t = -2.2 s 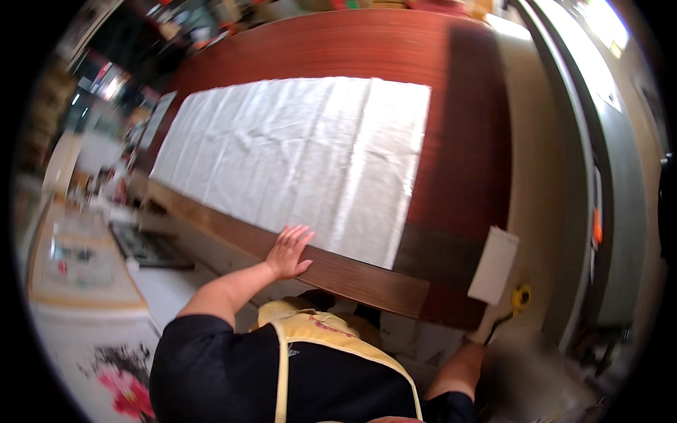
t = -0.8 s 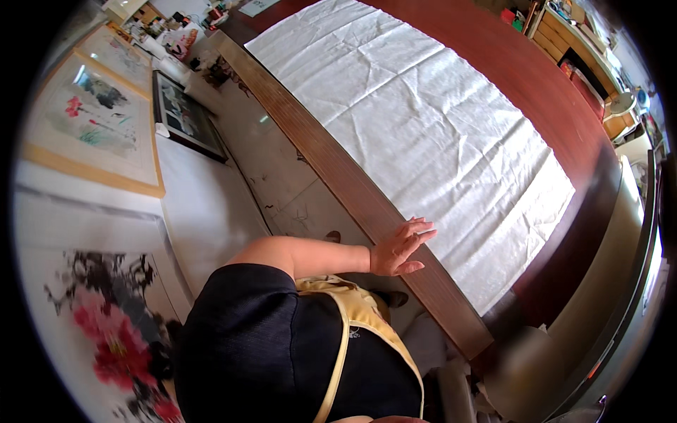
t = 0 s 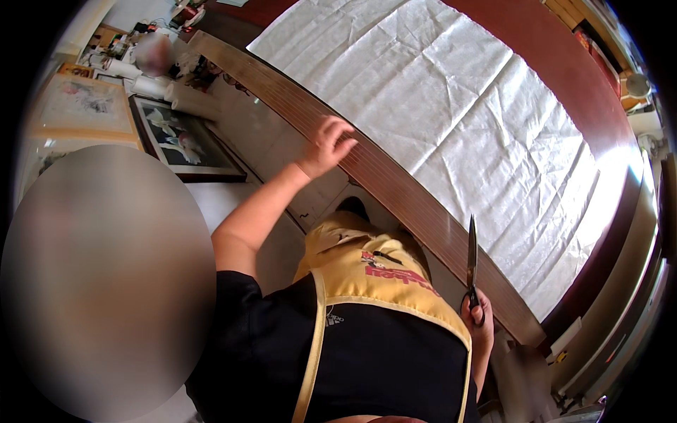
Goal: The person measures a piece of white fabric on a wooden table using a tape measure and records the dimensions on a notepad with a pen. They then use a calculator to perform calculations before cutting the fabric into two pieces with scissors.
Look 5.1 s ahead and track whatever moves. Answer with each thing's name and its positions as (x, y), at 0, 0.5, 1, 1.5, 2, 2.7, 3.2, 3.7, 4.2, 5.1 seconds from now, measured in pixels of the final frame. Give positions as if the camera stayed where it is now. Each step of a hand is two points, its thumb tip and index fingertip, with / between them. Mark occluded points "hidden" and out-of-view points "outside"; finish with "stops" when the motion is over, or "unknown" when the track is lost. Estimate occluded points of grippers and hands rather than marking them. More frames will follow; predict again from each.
black-handled scissors: (473, 277) (372, 205) (343, 194) (342, 187) (346, 169) (346, 163) (361, 149) (361, 145) (365, 139) (388, 112)
left hand: (354, 141)/(350, 131) (311, 91)/(318, 83) (353, 120)/(359, 119) (358, 116)/(365, 115) (363, 131)/(371, 121) (364, 131)/(366, 128) (363, 130)/(365, 127) (344, 164)/(367, 148) (358, 163)/(382, 139) (355, 163)/(371, 145)
right hand: (478, 312)/(469, 308) (362, 232)/(361, 236) (330, 216)/(325, 222) (327, 203)/(322, 211) (328, 171)/(327, 189) (330, 164)/(325, 183) (341, 152)/(337, 172) (347, 150)/(340, 167) (346, 143)/(341, 164) (375, 112)/(369, 133)

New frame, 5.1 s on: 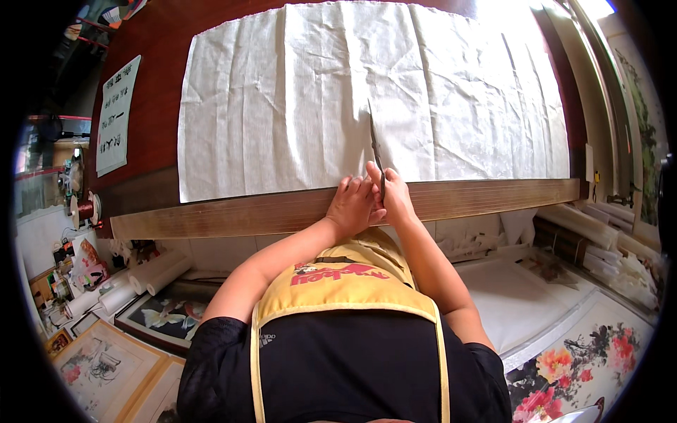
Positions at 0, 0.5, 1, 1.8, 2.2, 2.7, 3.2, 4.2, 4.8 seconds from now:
black-handled scissors: (377, 153) (372, 106) (368, 68) (363, 20) outside (456, 116) (453, 144) (452, 152) (452, 152)
white fabric piece: (271, 102) (271, 102) (271, 102) (271, 102) (271, 102) (271, 102) (238, 110) (283, 99) (291, 102)
left hand: (380, 213)/(378, 188) (385, 213)/(382, 181) (385, 213)/(384, 182) (392, 216)/(388, 189) (390, 213)/(388, 185) (203, 153)/(181, 157) (165, 129)/(161, 129) (228, 78)/(222, 73) (233, 69)/(236, 73)
right hand: (369, 164)/(375, 183) (363, 115)/(371, 138) (357, 70)/(367, 91) (353, 19)/(366, 38) outside/(378, 10) (450, 143)/(453, 144) (437, 175)/(444, 165) (313, 141)/(326, 139) (337, 149)/(340, 137)

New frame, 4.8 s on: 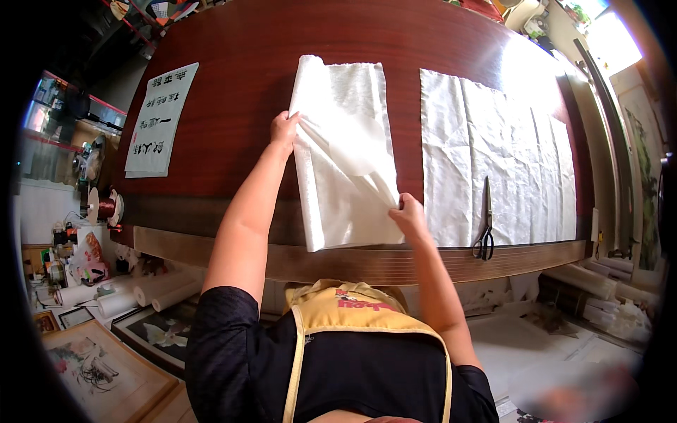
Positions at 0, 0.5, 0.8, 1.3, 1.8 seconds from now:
white fabric piece: (347, 157) (352, 155) (352, 173) (336, 184) (340, 197)
left hand: (300, 113)/(301, 117) (331, 192)/(329, 185) (344, 237)/(346, 221) (310, 197)/(331, 196) (329, 183)/(331, 180)
right hand: (393, 211)/(396, 200) (403, 206)/(408, 205) (421, 214)/(421, 201) (352, 264)/(335, 234) (358, 214)/(371, 197)

